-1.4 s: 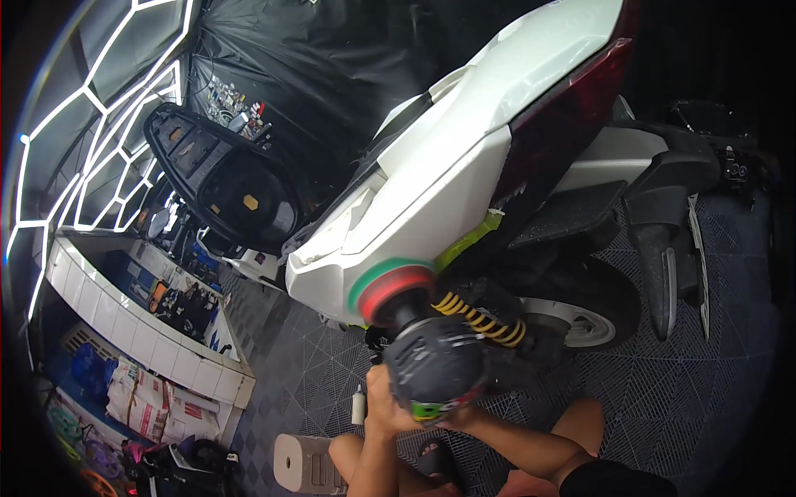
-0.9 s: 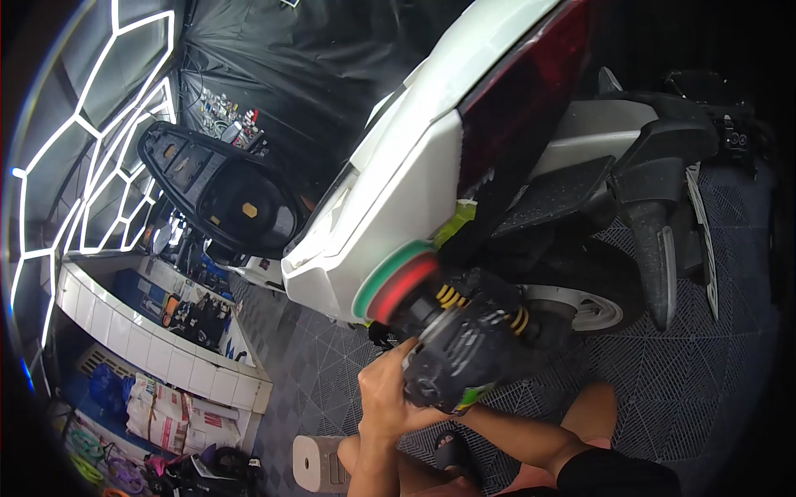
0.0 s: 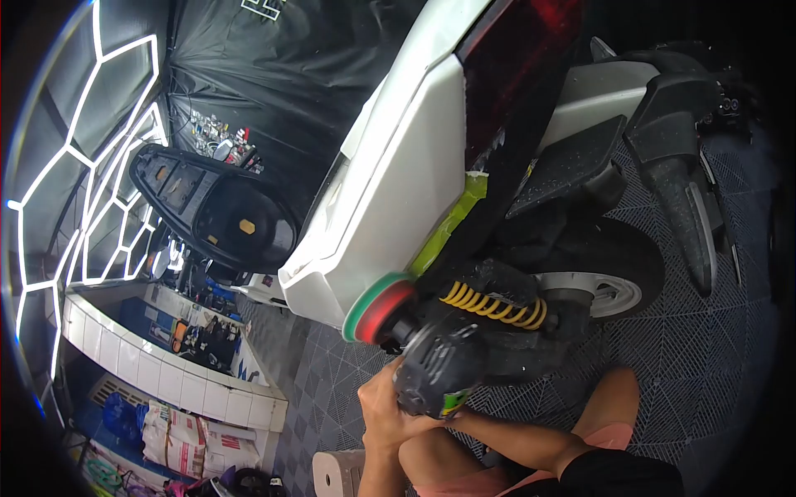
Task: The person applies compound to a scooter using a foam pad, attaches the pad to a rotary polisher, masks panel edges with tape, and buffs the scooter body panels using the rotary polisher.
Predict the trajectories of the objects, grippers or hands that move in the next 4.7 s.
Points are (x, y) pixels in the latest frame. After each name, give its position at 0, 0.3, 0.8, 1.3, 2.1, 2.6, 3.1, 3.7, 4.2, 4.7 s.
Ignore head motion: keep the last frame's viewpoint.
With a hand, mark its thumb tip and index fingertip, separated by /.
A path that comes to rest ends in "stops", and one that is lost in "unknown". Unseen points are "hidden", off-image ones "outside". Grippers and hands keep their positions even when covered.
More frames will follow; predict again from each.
black rotary polisher with red and green pad: (425, 352) (431, 346) (425, 341) (444, 333) (462, 319) (468, 321) (488, 319) (424, 351) (459, 340) (462, 338)
left hand: (460, 406)/(411, 357) (459, 402)/(411, 355) (420, 410)/(402, 361) (450, 415)/(421, 351) (481, 436)/(442, 342) (464, 433)/(420, 343) (519, 409)/(502, 340) (425, 413)/(477, 353) (491, 402)/(496, 331) (507, 392)/(501, 333)
right hand: (390, 426)/(397, 368) (387, 422)/(394, 363) (403, 423)/(414, 364) (429, 422)/(439, 362) (457, 416)/(471, 363) (456, 420)/(474, 363) (465, 433)/(507, 344) (453, 422)/(473, 347) (482, 409)/(497, 334) (484, 412)/(502, 331)

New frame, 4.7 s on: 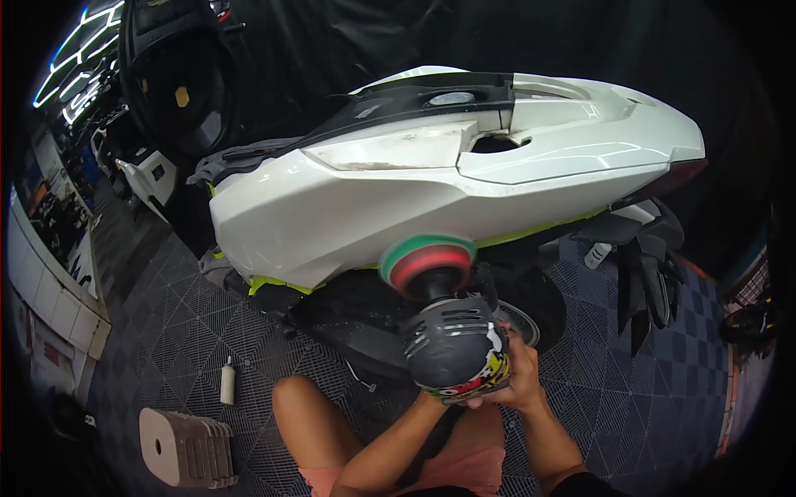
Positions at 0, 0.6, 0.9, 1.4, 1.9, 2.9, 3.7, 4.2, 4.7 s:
black rotary polisher with red and green pad: (449, 327) (417, 331) (386, 330) (372, 329) (373, 333) (406, 328) (463, 319) (413, 316) (596, 291)
left hand: (493, 385)/(493, 331) (436, 411)/(455, 339) (417, 408)/(422, 353) (369, 408)/(371, 353) (380, 406)/(364, 340) (440, 398)/(416, 325) (471, 403)/(453, 321) (419, 408)/(408, 334) (566, 398)/(566, 296)
right hand: (464, 405)/(494, 328) (425, 414)/(465, 343) (391, 417)/(431, 350) (355, 405)/(387, 358) (339, 398)/(356, 364) (337, 395)/(342, 348) (363, 406)/(369, 349) (379, 409)/(408, 355) (453, 376)/(464, 338)

